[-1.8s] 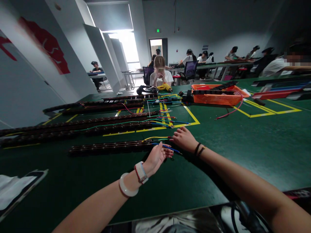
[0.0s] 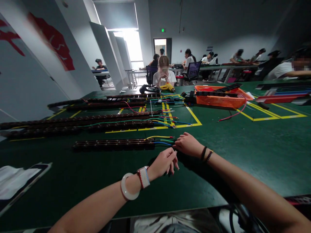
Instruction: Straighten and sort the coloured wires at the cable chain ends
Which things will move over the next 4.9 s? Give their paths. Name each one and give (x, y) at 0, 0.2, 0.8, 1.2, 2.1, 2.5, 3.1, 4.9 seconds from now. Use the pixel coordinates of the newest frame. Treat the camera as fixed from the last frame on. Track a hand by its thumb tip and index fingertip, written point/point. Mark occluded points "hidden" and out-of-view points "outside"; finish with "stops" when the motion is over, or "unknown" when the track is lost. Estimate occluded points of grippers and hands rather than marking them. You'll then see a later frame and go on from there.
short black cable chain with coloured wires: (115, 144) (115, 144) (117, 144) (120, 134) (122, 132) (121, 132) (121, 129) (120, 126)
long black cable chain with coloured wires: (84, 119) (84, 119) (84, 119) (84, 119) (92, 119) (96, 117) (102, 114) (88, 117)
medium black cable chain with green wire: (83, 128) (83, 128) (83, 128) (83, 128) (83, 128) (91, 128) (100, 121) hidden
left hand: (179, 153)/(177, 161) (187, 176)/(185, 180) (172, 177)/(170, 177) (134, 149)/(134, 146) (117, 134)/(88, 131) (117, 134)/(88, 129) (117, 129)/(92, 123) unknown
right hand: (174, 146)/(179, 148) (173, 145)/(179, 145) (147, 147)/(151, 138) (148, 138)/(153, 131) (162, 110)/(163, 108) unknown

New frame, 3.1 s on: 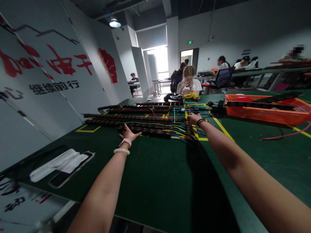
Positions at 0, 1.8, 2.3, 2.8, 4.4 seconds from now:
long black cable chain with coloured wires: (132, 118) (123, 121) (123, 120) (119, 123) (119, 141)
right hand: (189, 121)/(190, 120) (176, 127)/(173, 124) (173, 128)/(170, 124) (184, 130)/(181, 125) (193, 161)/(196, 160)

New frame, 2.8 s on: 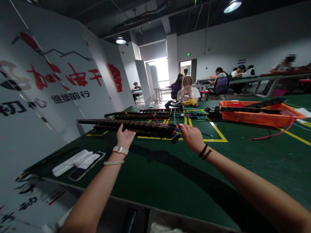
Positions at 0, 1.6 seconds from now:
long black cable chain with coloured wires: (127, 126) (128, 140)
left hand: (123, 124)/(128, 124) (209, 165)/(215, 174)
right hand: (181, 130)/(179, 126) (190, 157)/(193, 157)

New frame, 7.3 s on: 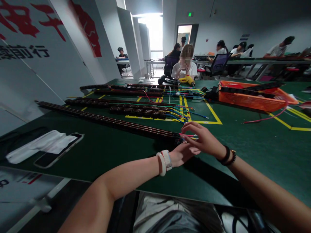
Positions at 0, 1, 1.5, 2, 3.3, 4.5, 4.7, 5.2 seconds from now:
left hand: (192, 144)/(195, 145) (191, 138)/(197, 138) (190, 138)/(197, 139) (188, 136)/(197, 139) (186, 135)/(196, 140) (187, 135)/(197, 139) (187, 135)/(196, 139) (187, 135)/(198, 141)
right hand: (183, 139)/(182, 137) (188, 140)/(188, 140) (188, 140)/(188, 140) (186, 140)/(189, 140) (192, 139)/(193, 140) (196, 141)/(202, 145) (195, 138)/(199, 143) (195, 137)/(201, 142)

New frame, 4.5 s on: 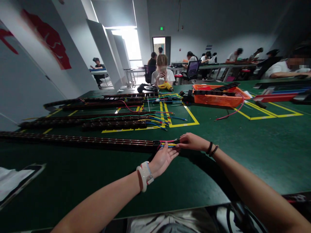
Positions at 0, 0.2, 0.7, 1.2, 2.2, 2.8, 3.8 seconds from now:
left hand: (168, 142)/(177, 144) (168, 142)/(177, 144) (168, 142)/(178, 146) (168, 142)/(178, 146) (185, 153)/(189, 167) (190, 160)/(187, 172) (168, 142)/(170, 143)
right hand: (177, 146)/(184, 148) (175, 143)/(181, 146) (175, 142)/(183, 146) (176, 146)/(184, 151) (174, 145)/(182, 145) (167, 150)/(170, 146) (170, 146)/(171, 146)

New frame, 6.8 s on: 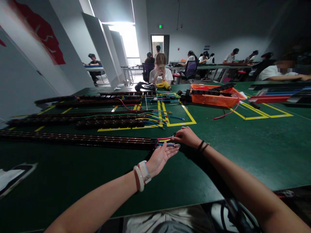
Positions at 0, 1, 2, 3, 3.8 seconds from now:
left hand: (167, 142)/(175, 145) (175, 146)/(182, 152) (182, 151)/(185, 162) (166, 141)/(171, 142) (167, 141)/(170, 142)
right hand: (172, 139)/(178, 141) (173, 143)/(182, 148) (165, 145)/(167, 140) (167, 144)/(170, 146) (169, 148)/(166, 145)

